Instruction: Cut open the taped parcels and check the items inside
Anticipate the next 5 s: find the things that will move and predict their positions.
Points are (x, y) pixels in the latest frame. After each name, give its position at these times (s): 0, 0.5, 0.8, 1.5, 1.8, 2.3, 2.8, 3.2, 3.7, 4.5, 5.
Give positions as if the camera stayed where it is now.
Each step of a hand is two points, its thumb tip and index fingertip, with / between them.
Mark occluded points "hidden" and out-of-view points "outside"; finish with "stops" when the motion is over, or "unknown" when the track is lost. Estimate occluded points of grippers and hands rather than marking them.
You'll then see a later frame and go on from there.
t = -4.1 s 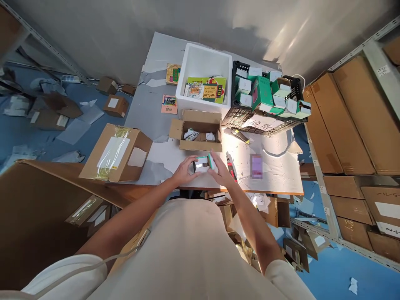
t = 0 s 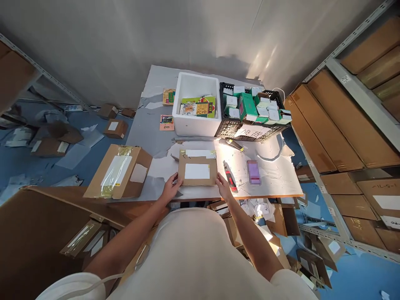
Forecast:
opened cardboard box with packing paper: (198, 168) (198, 168) (198, 170) (197, 172) (197, 170) (203, 169) (204, 184) (251, 236) (282, 274) (309, 277) hidden
left hand: (182, 180)/(179, 172) (184, 187)/(182, 177) (182, 181)/(179, 175) (192, 175)/(183, 171) (192, 172)/(183, 168) (189, 172)/(185, 169) (193, 177)/(190, 177) (242, 212)/(237, 211) (274, 228)/(267, 240) (289, 227)/(281, 230) (199, 171)/(194, 167)
right hand: (216, 180)/(215, 173) (212, 186)/(213, 174) (218, 175)/(216, 172) (206, 174)/(206, 160) (205, 169)/(205, 157) (217, 158)/(227, 153) (222, 187)/(220, 183) (274, 277)/(273, 261) unknown

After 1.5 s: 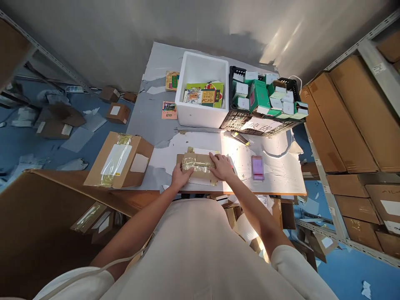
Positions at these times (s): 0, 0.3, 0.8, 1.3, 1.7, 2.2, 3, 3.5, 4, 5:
opened cardboard box with packing paper: (199, 166) (199, 164) (205, 163) (205, 178) (250, 233) (277, 270) (303, 275) hidden hidden hidden
taped cardboard parcel with white labels: (121, 161) (121, 161) (121, 161) (121, 161) (121, 161) (121, 161) (121, 161) (121, 161) (115, 165) (198, 162)
left hand: (193, 169)/(185, 164) (194, 166)/(185, 161) (191, 165)/(187, 162) (194, 171)/(192, 170) (243, 210)/(238, 208) (274, 228)/(265, 238) (290, 228)/(281, 229) (201, 166)/(196, 161) (103, 185)/(105, 182) (183, 178)/(178, 161)
right hand: (208, 169)/(209, 154) (207, 163)/(208, 151) (221, 153)/(231, 147) (224, 184)/(222, 179) (270, 276)/(270, 259) unknown

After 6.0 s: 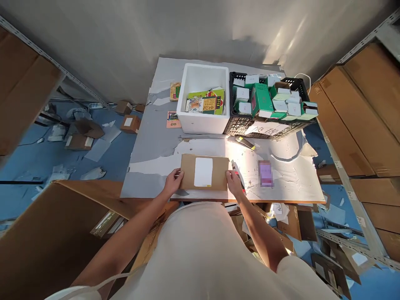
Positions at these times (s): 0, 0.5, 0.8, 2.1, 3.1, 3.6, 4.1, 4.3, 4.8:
taped cardboard parcel with white labels: (204, 172) (204, 169) (202, 168) (203, 172) (203, 170) (204, 172) (204, 170) (205, 165) (204, 162)
left hand: (185, 172)/(184, 169) (188, 183)/(186, 173) (188, 185)/(186, 174) (184, 188)/(184, 178) (182, 168)/(186, 171) (186, 189)/(186, 179) (183, 168)/(182, 174) (187, 164)/(185, 169) (190, 167)/(185, 162)
right hand: (227, 172)/(224, 172) (227, 182)/(223, 177) (223, 190)/(222, 177) (221, 189)/(221, 176) (225, 168)/(222, 174) (221, 189)/(221, 177) (225, 169)/(227, 177) (224, 162)/(228, 171) (235, 181)/(240, 174)

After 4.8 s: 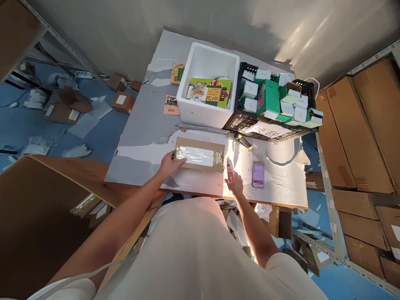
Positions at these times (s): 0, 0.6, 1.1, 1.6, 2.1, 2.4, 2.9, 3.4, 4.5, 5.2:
red and black utility knife: (230, 172) (222, 153) (177, 148) (181, 146) (193, 152) (212, 154) (240, 163) (247, 163) (217, 160) (210, 181)
left hand: (185, 159)/(180, 153) (188, 170)/(190, 160) (187, 168)/(191, 160) (188, 168)/(191, 160) (188, 168)/(191, 161) (188, 168)/(191, 161) (189, 167)/(191, 161) (193, 173)/(192, 164) (201, 170)/(196, 144) (191, 148)/(192, 141)
right hand: (228, 179)/(233, 172) (227, 161)/(226, 149) (203, 159)/(190, 152) (201, 156)/(184, 151) (208, 160)/(192, 154) (222, 164)/(207, 154) (243, 163)/(227, 158) (239, 171)/(236, 157) (232, 173)/(229, 162) (218, 180)/(219, 178)

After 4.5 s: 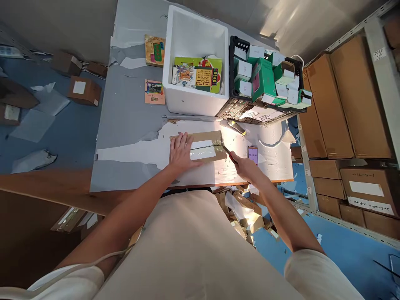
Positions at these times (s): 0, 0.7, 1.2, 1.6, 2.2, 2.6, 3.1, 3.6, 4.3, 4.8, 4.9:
red and black utility knife: (231, 156) (222, 172) (220, 148) (224, 176) (231, 155) (234, 156) (227, 163) (232, 160) (229, 163) stops
left hand: (203, 163)/(193, 137) (189, 142)/(187, 133) (182, 167)/(181, 166) (185, 142)/(180, 129) (172, 150)/(171, 146) (182, 159)/(176, 139) (195, 164)/(188, 137) stops
right hand: (234, 162)/(229, 151) (221, 171)/(221, 168) (217, 149)/(219, 147) (220, 176)/(219, 174) (228, 154)/(227, 151) (229, 158)/(231, 152) (227, 167)/(229, 153) (230, 162)/(229, 148) (229, 166)/(227, 153) stops

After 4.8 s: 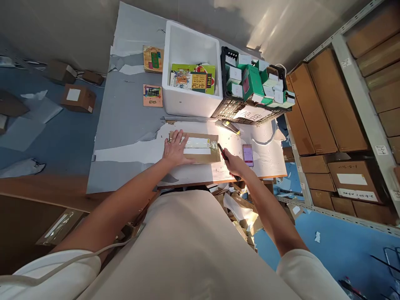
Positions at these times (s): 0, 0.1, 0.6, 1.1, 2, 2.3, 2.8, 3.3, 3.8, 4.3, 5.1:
red and black utility knife: (227, 159) (226, 158) (228, 164) (223, 161) (230, 165) (221, 163) (225, 150) (224, 167) (228, 145) (219, 140) (192, 144)
left hand: (196, 161)/(187, 135) (196, 161)/(187, 135) (196, 162)/(188, 135) (196, 162)/(189, 137) (173, 149)/(165, 134) (175, 162)/(173, 156) (177, 154)/(176, 156) (180, 175)/(176, 164) (178, 152)/(176, 157) (189, 162)/(188, 156) (189, 162)/(189, 155)
right hand: (226, 162)/(223, 151) (226, 160)/(223, 150) (226, 164)/(222, 157) (226, 168)/(223, 159) (225, 166)/(226, 161) (216, 164)/(219, 159) (219, 151)/(223, 155) (218, 171)/(221, 166) (221, 150)/(226, 151) (220, 148)/(216, 137) (198, 148)/(183, 147)

